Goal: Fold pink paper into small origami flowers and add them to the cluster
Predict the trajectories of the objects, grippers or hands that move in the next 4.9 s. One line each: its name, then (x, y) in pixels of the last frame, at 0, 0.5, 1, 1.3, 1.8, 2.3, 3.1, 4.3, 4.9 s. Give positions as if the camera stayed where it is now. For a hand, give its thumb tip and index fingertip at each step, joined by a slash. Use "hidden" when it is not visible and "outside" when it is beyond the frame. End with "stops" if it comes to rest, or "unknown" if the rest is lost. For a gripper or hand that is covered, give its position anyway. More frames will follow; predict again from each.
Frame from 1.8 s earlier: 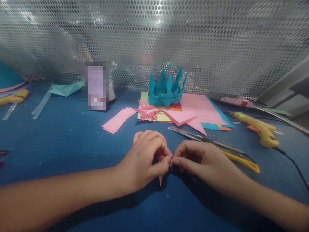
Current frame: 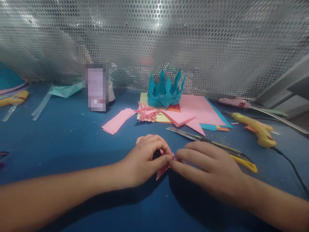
small pink origami flower: (165, 163) (165, 163) (172, 150) (176, 154) (171, 156) (170, 156) (164, 163) (166, 158) (167, 158)
left hand: (173, 156)/(169, 162) (172, 156)/(169, 161) (171, 150)/(172, 152) (172, 153)/(174, 157) (173, 157)/(169, 155) (174, 157)/(170, 160) (171, 163)/(164, 166) (157, 158)/(161, 159) (160, 160)/(163, 161)
right hand: (183, 165)/(173, 166) (180, 164)/(171, 163) (180, 139)/(180, 138) (178, 147)/(182, 146) (177, 153)/(176, 153) (179, 153)/(177, 158) (178, 159)/(171, 165) (172, 155)/(171, 157) (173, 155)/(168, 156)

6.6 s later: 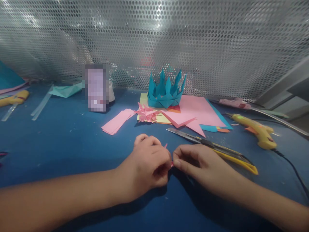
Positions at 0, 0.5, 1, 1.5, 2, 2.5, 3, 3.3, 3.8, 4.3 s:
small pink origami flower: (169, 163) (166, 161) (165, 162) (167, 163) (168, 163) (170, 154) (173, 154) stops
left hand: (163, 164)/(166, 169) (160, 160)/(165, 160) (160, 161)/(166, 163) (163, 162)/(171, 167) (165, 162)/(173, 164) (165, 155)/(173, 160) (168, 155)/(170, 160) (167, 155)/(169, 160) (168, 155)/(169, 160) (173, 161)/(175, 162)
right hand: (173, 160)/(179, 170) (179, 154)/(173, 158) (180, 158)/(173, 161) (180, 160)/(177, 167) (182, 159)/(177, 166) (174, 151)/(180, 164) (174, 158)/(176, 167) (172, 155)/(177, 165) (174, 157)/(177, 166) (172, 163)/(176, 162)

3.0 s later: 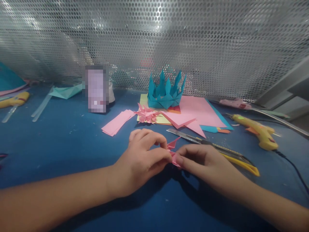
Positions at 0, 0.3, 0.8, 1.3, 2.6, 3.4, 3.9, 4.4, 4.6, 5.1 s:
small pink origami flower: (172, 155) (172, 155) (172, 156) (174, 155) (172, 159) (170, 164) (170, 164) (171, 166) (172, 162) (171, 160)
left hand: (167, 156)/(169, 161) (166, 157)/(168, 161) (167, 156)/(169, 161) (172, 162)/(175, 164) (170, 159)/(173, 165) (174, 159)/(174, 161) (172, 159)/(173, 165) (175, 164)/(177, 169) (172, 160)/(175, 166) (175, 153)/(172, 155)
right hand: (173, 159)/(176, 169) (171, 157)/(177, 167) (173, 159)/(176, 168) (171, 165)/(176, 164) (174, 161)/(175, 167) (186, 154)/(177, 157) (183, 160)/(179, 165) (177, 165)/(180, 174) (175, 161)/(178, 170) (185, 153)/(180, 157)

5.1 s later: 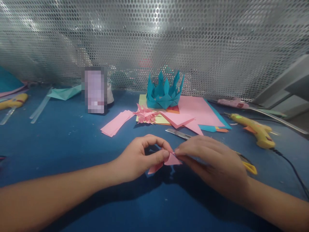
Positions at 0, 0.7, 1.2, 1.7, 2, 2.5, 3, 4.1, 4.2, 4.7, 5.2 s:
small pink origami flower: (168, 159) (168, 160) (166, 159) (164, 156) (164, 155) (164, 156) (168, 153) stops
left hand: (172, 152)/(169, 155) (169, 159)/(171, 164) (169, 157)/(171, 161) (166, 150)/(167, 152) (164, 147)/(164, 147) (164, 149)/(164, 151) (169, 153)/(165, 157) (167, 154)/(164, 159) (166, 155)/(163, 160) (168, 156)/(165, 164) (168, 157)/(165, 162)
right hand: (181, 152)/(177, 156) (181, 157)/(177, 164) (175, 156)/(175, 162) (171, 155)/(172, 153) (175, 156)/(172, 155) (174, 156)/(171, 158) (177, 155)/(172, 158) (174, 156)/(171, 156) (174, 156)/(171, 155) (177, 157)/(172, 159) (175, 154)/(173, 157)

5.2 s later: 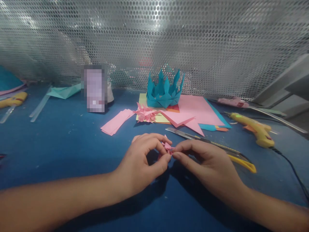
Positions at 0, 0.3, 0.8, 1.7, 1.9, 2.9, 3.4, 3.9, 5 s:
left hand: (168, 156)/(166, 160) (167, 158)/(166, 163) (164, 152)/(161, 156) (166, 158)/(163, 163) (168, 160)/(164, 166) (166, 153)/(162, 163) (165, 156)/(163, 159) (166, 160)/(164, 164) (165, 158)/(162, 167)
right hand: (176, 153)/(174, 156) (171, 155)/(174, 162) (171, 148)/(174, 163) (176, 158)/(172, 164) (180, 167)/(174, 169) (176, 159)/(172, 162) (169, 158)/(168, 161) (176, 158)/(173, 167) (188, 178)/(169, 168)

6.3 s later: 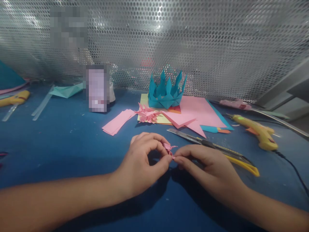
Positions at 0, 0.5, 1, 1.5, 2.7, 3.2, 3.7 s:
small pink origami flower: (168, 151) (171, 154) (175, 154) (157, 122) (154, 119) stops
folded pink paper triangle: (179, 119) (179, 119) (179, 119) (179, 119) (196, 132) (178, 158) (174, 174)
left hand: (169, 156)/(165, 162) (171, 161)/(169, 167) (173, 159)/(172, 163) (151, 132)/(153, 132) (148, 128)/(152, 131) (158, 133)/(161, 130) (176, 162)/(179, 149)
right hand: (176, 157)/(174, 164) (181, 164)/(186, 177) (178, 163)/(185, 175) (191, 156)/(193, 164) (231, 125)/(213, 118) (194, 146)/(183, 145) (190, 158)/(177, 137)

